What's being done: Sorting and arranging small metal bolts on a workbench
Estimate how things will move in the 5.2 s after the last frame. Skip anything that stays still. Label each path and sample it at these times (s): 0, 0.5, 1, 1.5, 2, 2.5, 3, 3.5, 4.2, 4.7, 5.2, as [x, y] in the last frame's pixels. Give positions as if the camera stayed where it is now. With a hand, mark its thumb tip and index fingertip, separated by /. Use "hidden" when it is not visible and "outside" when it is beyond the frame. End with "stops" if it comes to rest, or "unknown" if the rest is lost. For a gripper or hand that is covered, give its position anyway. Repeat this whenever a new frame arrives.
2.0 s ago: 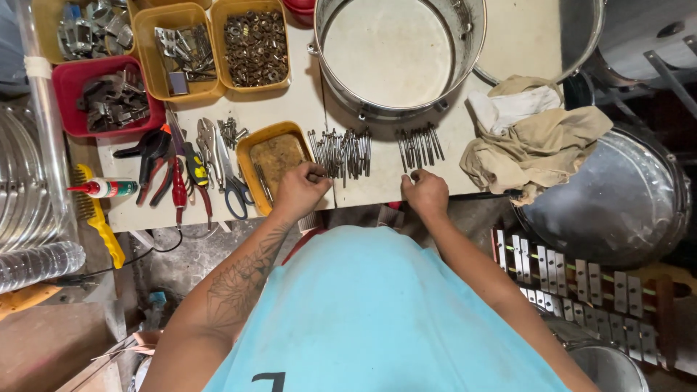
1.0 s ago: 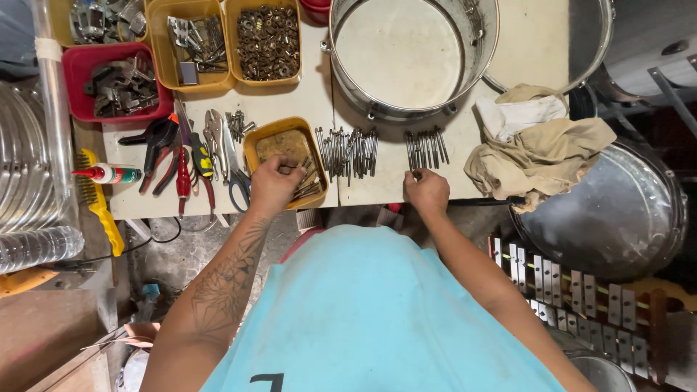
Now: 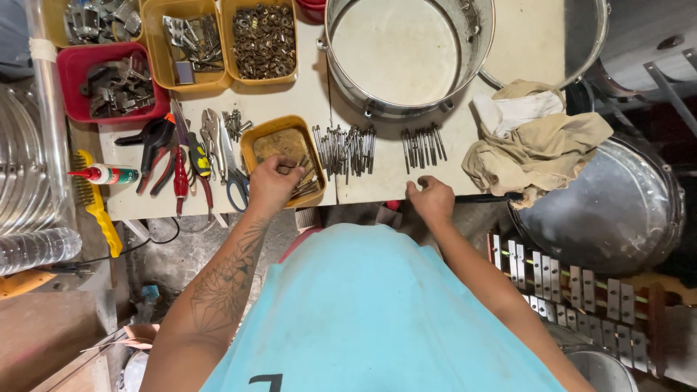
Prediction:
long steel bolt: hidden [406, 155] [381, 146] [360, 154] hidden hidden hidden hidden hidden hidden hidden
long steel bolt: hidden hidden hidden hidden hidden hidden hidden [354, 169] [352, 155] [353, 161] [356, 163]
left hand: [304, 172]/[296, 166] [309, 171]/[301, 163] [282, 170]/[276, 165] [248, 147]/[248, 144] [280, 165]/[280, 174] [274, 166]/[276, 172] [276, 155]/[275, 151] [356, 192]/[357, 187] [353, 147]/[344, 142] [353, 148]/[348, 145] [354, 148]/[351, 144]
right hand: [411, 182]/[420, 181] [406, 176]/[413, 176] [379, 169]/[384, 169] [356, 169]/[362, 172] [329, 198]/[319, 182] [328, 192]/[327, 183] [327, 183]/[327, 174] [350, 153]/[349, 152] [364, 163]/[359, 155] stops

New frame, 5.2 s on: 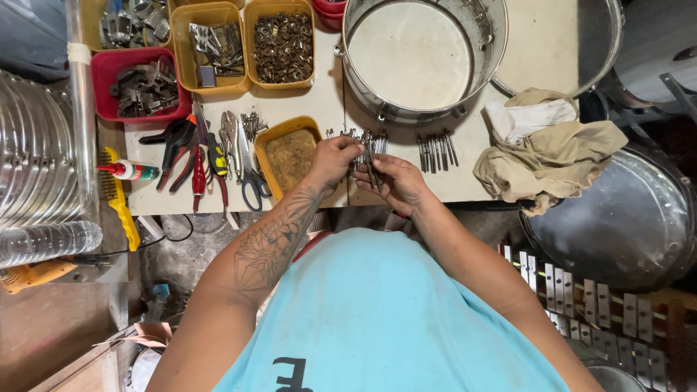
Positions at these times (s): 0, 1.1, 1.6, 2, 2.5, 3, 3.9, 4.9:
long steel bolt: [367, 164] [413, 161] [416, 154] stops
long steel bolt: [374, 174] [468, 196] [463, 193] [429, 187] [398, 174] [408, 177] [379, 174] [365, 170]
left hand: [366, 148]/[363, 145] [420, 149]/[414, 151] [402, 155]/[396, 151] [305, 143]/[301, 139] [326, 184]/[318, 148] [320, 151]/[311, 142] [329, 147]/[326, 134] [358, 148]/[359, 134]
right hand: [375, 163]/[370, 157] [469, 196]/[468, 193] [462, 194]/[461, 191] [429, 180]/[430, 177] [399, 176]/[399, 173] [407, 179]/[408, 176] [379, 163]/[377, 159] [363, 158]/[361, 155]

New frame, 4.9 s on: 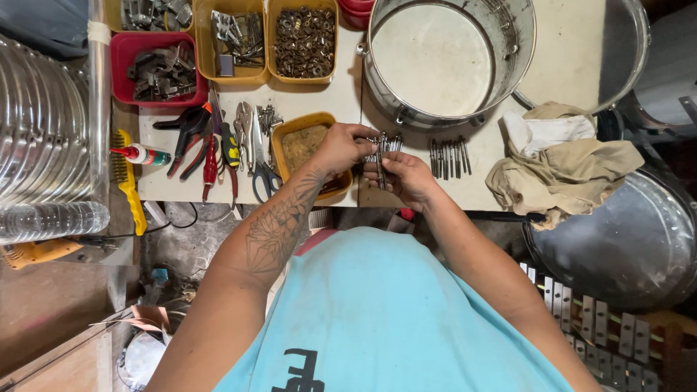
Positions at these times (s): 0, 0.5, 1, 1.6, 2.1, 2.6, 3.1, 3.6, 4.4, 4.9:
long steel bolt: [382, 172] [388, 158] [386, 156] [390, 166] [385, 186] [385, 187] [383, 187] [390, 188] hidden hidden
long steel bolt: hidden hidden hidden hidden [377, 176] [361, 152] [375, 168] [384, 165] [414, 175] [422, 161]
left hand: [378, 150]/[379, 136] [330, 150]/[327, 151] [319, 172]/[319, 178] [329, 170]/[319, 171] [372, 180]/[375, 174] [362, 159]/[364, 148] [377, 151]/[376, 143] [388, 151]/[386, 148] [418, 154]/[417, 154] [425, 147]/[417, 150]
right hand: [382, 160]/[380, 157] [384, 161]/[388, 150] [375, 162]/[379, 152] [386, 164]/[387, 160] [381, 176]/[375, 179] [381, 183]/[382, 176] [382, 182]/[382, 175] [388, 183]/[389, 177] [454, 201]/[451, 198] [475, 220]/[472, 217]

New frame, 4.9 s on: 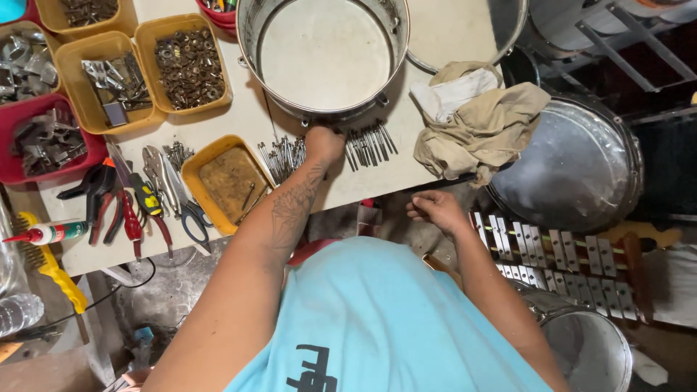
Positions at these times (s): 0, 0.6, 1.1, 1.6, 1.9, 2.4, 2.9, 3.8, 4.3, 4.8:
yellow plastic tub with a few long bolts: [229, 184] [229, 184] [229, 184] [229, 184] [233, 191] [236, 190] [236, 190] [231, 195] stops
long steel bolt: hidden hidden hidden hidden hidden [245, 180] [332, 169] [342, 152] stops
left hand: [344, 141]/[339, 146] [348, 182]/[350, 178] [294, 160]/[294, 155] [242, 213]/[240, 203] [242, 198]/[244, 197] [242, 177]/[231, 169] [331, 160]/[322, 151] [265, 179]/[263, 175] [242, 225]/[241, 216] [228, 206]/[228, 204]
right hand: [413, 199]/[412, 196] [401, 199]/[400, 196] [380, 197]/[380, 195] [285, 215]/[272, 202] [287, 213]/[275, 203] [328, 200]/[324, 191] [377, 202]/[377, 193] [377, 200]/[378, 195] [327, 205]/[326, 199] [279, 220]/[268, 210]

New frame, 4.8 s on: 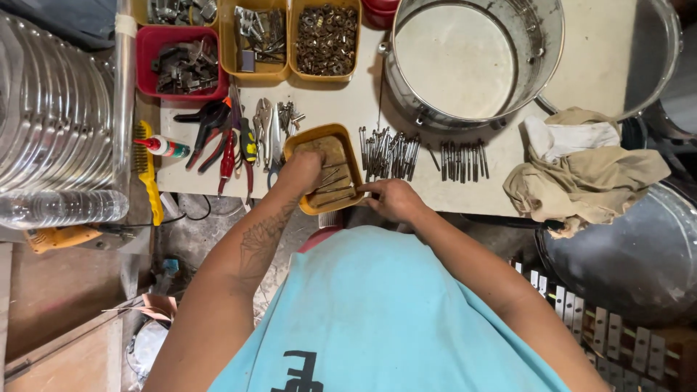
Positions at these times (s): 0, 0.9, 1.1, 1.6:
long steel bolt: hidden hidden [374, 168] [406, 168]
left hand: [317, 173]/[317, 171] [330, 153]/[335, 150] [360, 169]/[370, 162] [332, 175]/[329, 178]
right hand: [366, 202]/[358, 189] [372, 188]/[368, 177] [384, 141]/[361, 157] [420, 141]/[396, 149]

